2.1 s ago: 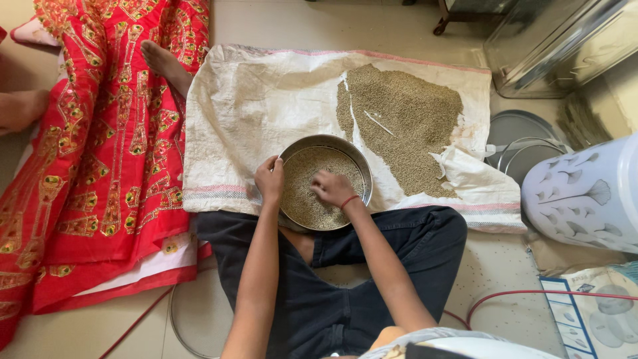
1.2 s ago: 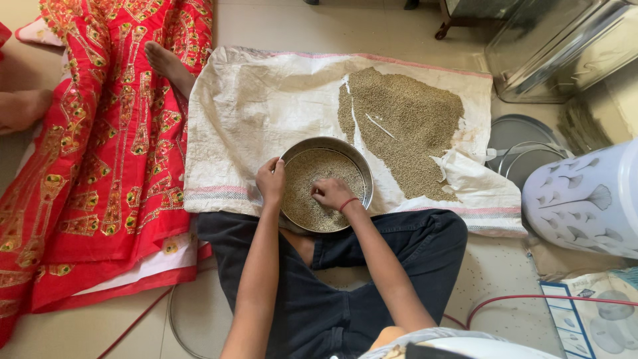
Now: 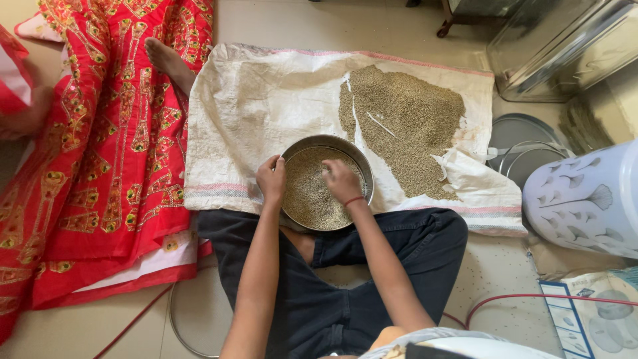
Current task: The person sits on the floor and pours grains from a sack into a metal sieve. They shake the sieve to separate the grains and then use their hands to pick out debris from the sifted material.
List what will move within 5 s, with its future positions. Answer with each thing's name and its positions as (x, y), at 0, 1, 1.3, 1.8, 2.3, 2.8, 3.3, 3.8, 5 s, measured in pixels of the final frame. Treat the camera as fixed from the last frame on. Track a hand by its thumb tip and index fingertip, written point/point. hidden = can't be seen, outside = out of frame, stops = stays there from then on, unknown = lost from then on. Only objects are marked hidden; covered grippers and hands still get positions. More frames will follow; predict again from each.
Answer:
round metal sieve with grains: (325, 183) (328, 180) (340, 166) (343, 162) (334, 164) (348, 164) (346, 161) (335, 164) (344, 165)
left hand: (280, 159)/(277, 155) (285, 176)/(275, 155) (282, 158)/(279, 153) (283, 157)/(284, 153) (285, 158)/(282, 152) (288, 158)/(285, 150) (290, 158)/(273, 148) (285, 157)/(274, 149) (269, 154)/(277, 146)
right hand: (325, 173)/(324, 164) (369, 188)/(377, 167) (381, 183)/(388, 164) (381, 181)/(392, 161) (376, 182)/(387, 164) (383, 188)/(391, 172) (375, 190)/(391, 175) (373, 187)/(385, 172) (388, 187)/(390, 172)

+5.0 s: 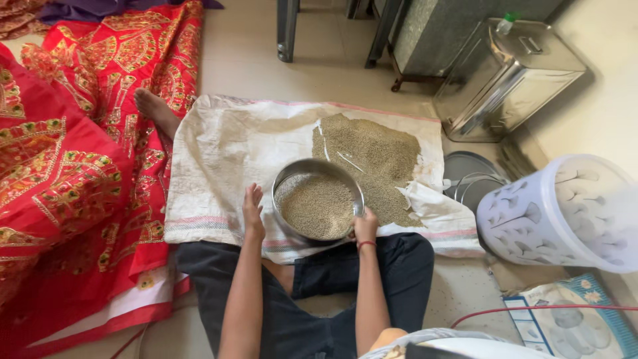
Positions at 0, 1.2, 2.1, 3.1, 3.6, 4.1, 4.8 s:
round metal sieve with grains: (318, 200) (311, 201) (310, 206) (331, 208) stops
left hand: (249, 190)/(256, 185) (267, 196)/(261, 188) (267, 200)/(262, 188) (302, 245)/(289, 226) (299, 243)/(284, 223) stops
right hand: (358, 218)/(359, 205) (345, 221)/(350, 206) (305, 213)/(309, 193) (311, 219)/(315, 202) (321, 218)/(324, 202) (324, 228)/(320, 230) (319, 234)/(310, 235)

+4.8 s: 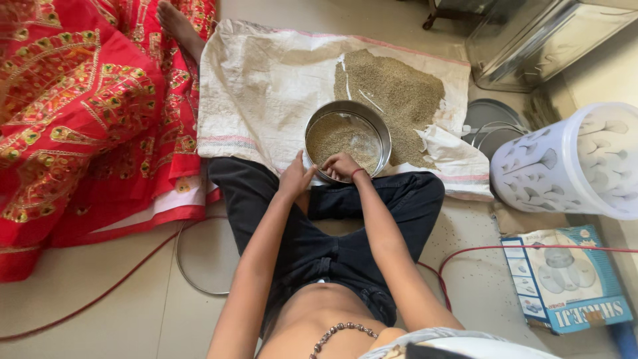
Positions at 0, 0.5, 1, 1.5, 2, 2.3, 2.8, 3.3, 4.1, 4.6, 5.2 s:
right hand: (333, 166)/(324, 166) (349, 153)/(352, 138) (337, 161)/(334, 161) (336, 153)/(331, 151) (332, 131)/(327, 125) (325, 141)/(323, 126) (349, 177)/(348, 182) (354, 136)/(353, 126) (349, 149)/(342, 146) (342, 155)/(336, 151) (338, 161)/(336, 157)

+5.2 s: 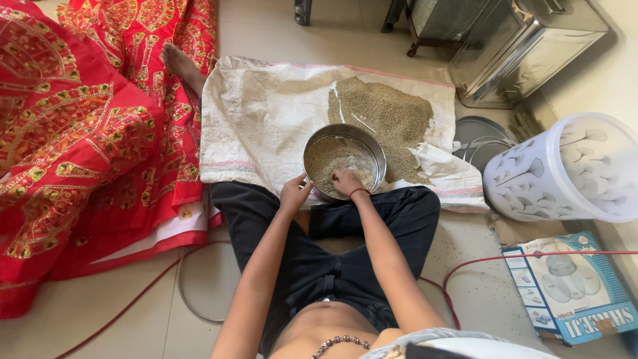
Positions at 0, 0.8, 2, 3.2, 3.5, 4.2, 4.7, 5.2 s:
left hand: (312, 182)/(305, 173) (310, 183)/(305, 172) (306, 181)/(304, 169) (294, 167)/(295, 163) (295, 168)/(293, 160) (259, 152)/(262, 146) (300, 158)/(294, 150) (305, 169)/(298, 155)
right hand: (334, 181)/(332, 178) (332, 170)/(328, 174) (328, 164)/(323, 162) (312, 165)/(309, 157) (326, 175)/(322, 180) (333, 169)/(333, 156) (338, 161)/(343, 150) (317, 144)/(328, 139)

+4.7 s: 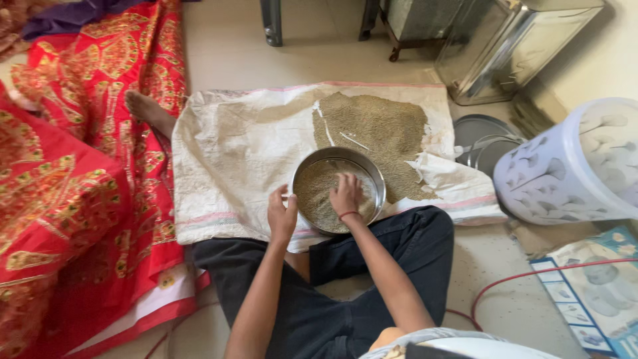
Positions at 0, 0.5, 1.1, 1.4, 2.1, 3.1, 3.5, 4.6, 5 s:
left hand: (291, 196)/(284, 187) (298, 204)/(289, 190) (301, 204)/(293, 189) (297, 196)/(293, 190) (290, 191)/(294, 199) (290, 194)/(294, 195) (292, 194)/(295, 198) (301, 196)/(296, 188) (324, 195)/(308, 185)
right hand: (333, 190)/(337, 177) (308, 174)/(319, 167) (313, 201)/(304, 196) (328, 225)/(312, 224) (324, 211)/(317, 201) (324, 200)/(321, 188) (313, 221)/(308, 207) (322, 220)/(316, 222) (374, 176)/(369, 174)

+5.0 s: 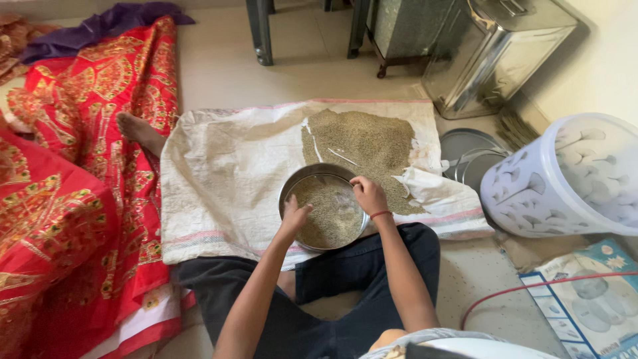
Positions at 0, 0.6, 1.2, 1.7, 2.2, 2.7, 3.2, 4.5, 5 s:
round metal sieve with grains: (324, 206) (328, 205) (322, 204) (321, 204) (320, 206) (321, 207) (321, 207) (320, 212) (313, 200)
left hand: (308, 206)/(292, 197) (330, 197)/(315, 181) (354, 217)/(353, 192) (354, 232)/(361, 211) (338, 209)/(338, 189) (323, 203)/(319, 181) (341, 214)/(334, 188) (330, 211)/(325, 187) (275, 202)/(259, 179)
right hand: (356, 186)/(352, 183) (356, 186)/(352, 184) (365, 177)/(367, 168) (364, 177)/(367, 167) (363, 179)/(365, 170) (364, 180)/(365, 170) (360, 181)/(361, 171) (358, 184)/(357, 175) (323, 180)/(322, 175)

